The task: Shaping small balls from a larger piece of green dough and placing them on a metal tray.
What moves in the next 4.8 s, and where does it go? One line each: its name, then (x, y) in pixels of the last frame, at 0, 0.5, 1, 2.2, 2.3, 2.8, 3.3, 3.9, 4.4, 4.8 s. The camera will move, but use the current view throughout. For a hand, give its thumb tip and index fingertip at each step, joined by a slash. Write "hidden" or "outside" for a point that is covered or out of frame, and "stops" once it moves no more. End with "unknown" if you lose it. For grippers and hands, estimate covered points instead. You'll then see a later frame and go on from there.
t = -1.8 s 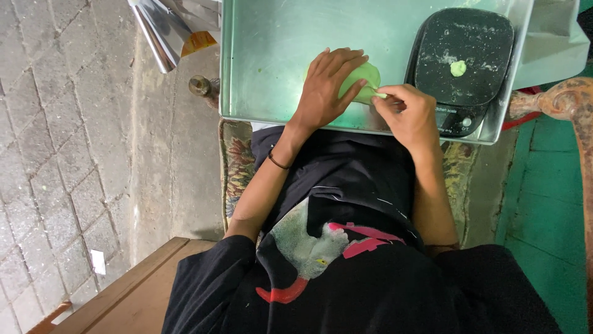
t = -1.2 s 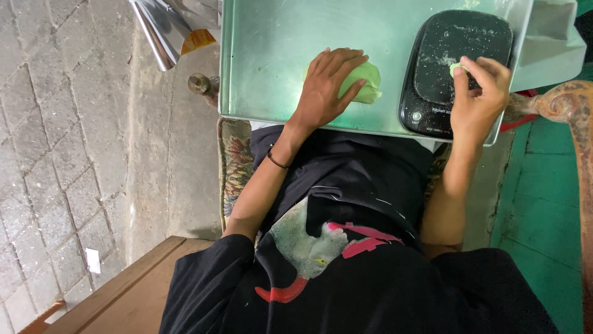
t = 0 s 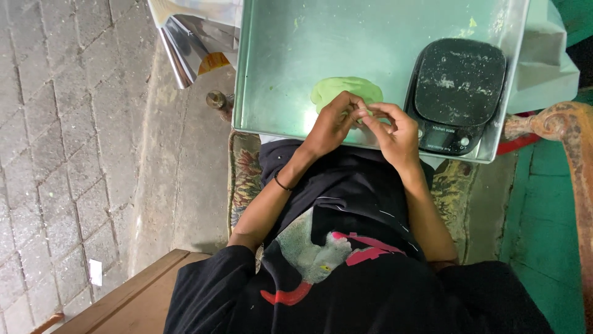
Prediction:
small green dough ball: (365, 112) (366, 111) (370, 105) (374, 104) (369, 103) (370, 102) (358, 93) (347, 94) (356, 97) (348, 97)
left hand: (365, 112)/(365, 108) (367, 117)/(362, 111) (367, 115)/(366, 106) (368, 111)/(371, 99) (362, 108)/(365, 97) (365, 110)/(366, 100) (353, 101)/(355, 91) (345, 95)/(349, 89) (344, 99)/(350, 90) (348, 101)/(345, 90)
right hand: (366, 115)/(372, 108) (375, 110)/(380, 107) (374, 111)/(376, 102) (362, 128)/(364, 119) (371, 115)/(375, 108) (354, 22)/(358, 24) (366, 91)/(368, 84) (357, 97)/(356, 92) (355, 102)/(374, 80) (347, 104)/(352, 90)

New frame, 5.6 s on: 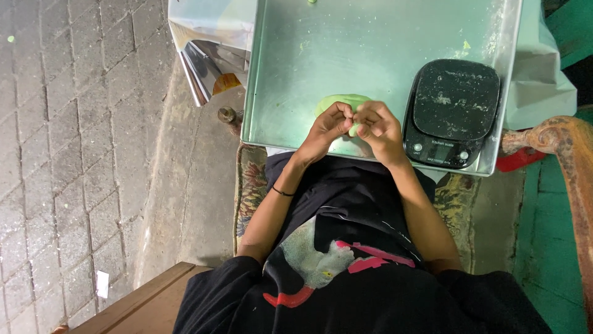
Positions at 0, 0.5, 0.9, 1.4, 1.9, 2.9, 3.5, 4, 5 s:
small green dough ball: (354, 129) (350, 110) (349, 116) (356, 120) (353, 124) (355, 136) (357, 127) (354, 120) (350, 115)
left hand: (350, 121)/(350, 116) (347, 111)/(349, 101) (350, 116)/(351, 108) (352, 120)/(359, 111) (356, 127)/(353, 117) (355, 130)/(360, 116) (355, 126)/(356, 116) (349, 117)/(354, 102) (350, 117)/(350, 111)
right hand: (357, 127)/(360, 111) (385, 104)/(381, 95) (371, 118)/(376, 113) (376, 119)/(380, 116) (361, 125)/(362, 121) (358, 135)/(360, 125) (355, 132)/(359, 122) (351, 124)/(358, 118) (358, 114)/(356, 113)

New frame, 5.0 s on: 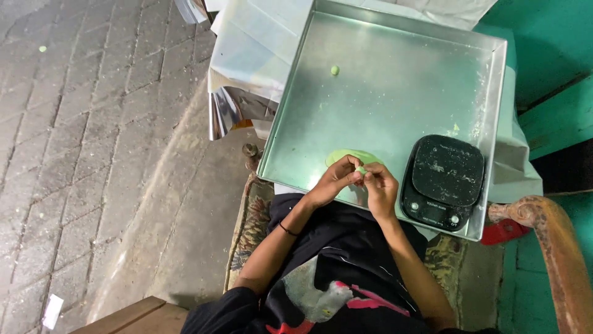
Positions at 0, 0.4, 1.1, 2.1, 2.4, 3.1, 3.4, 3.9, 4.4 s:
right hand: (367, 171)/(364, 170) (359, 184)/(370, 178) (370, 173)/(368, 174) (367, 174)/(368, 165) (372, 173)/(370, 169) (365, 175)/(365, 169) (375, 170)/(367, 172) (368, 177)/(365, 176) (366, 181)/(368, 177)

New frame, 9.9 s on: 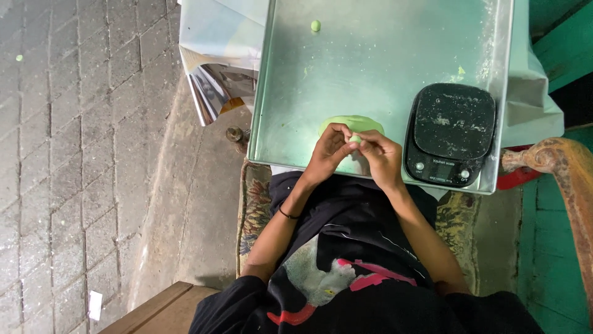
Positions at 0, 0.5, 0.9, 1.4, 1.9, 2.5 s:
right hand: (360, 141)/(357, 136) (357, 147)/(362, 149) (360, 145)/(365, 144) (362, 143)/(362, 141) (353, 151)/(364, 132) (361, 143)/(360, 138)

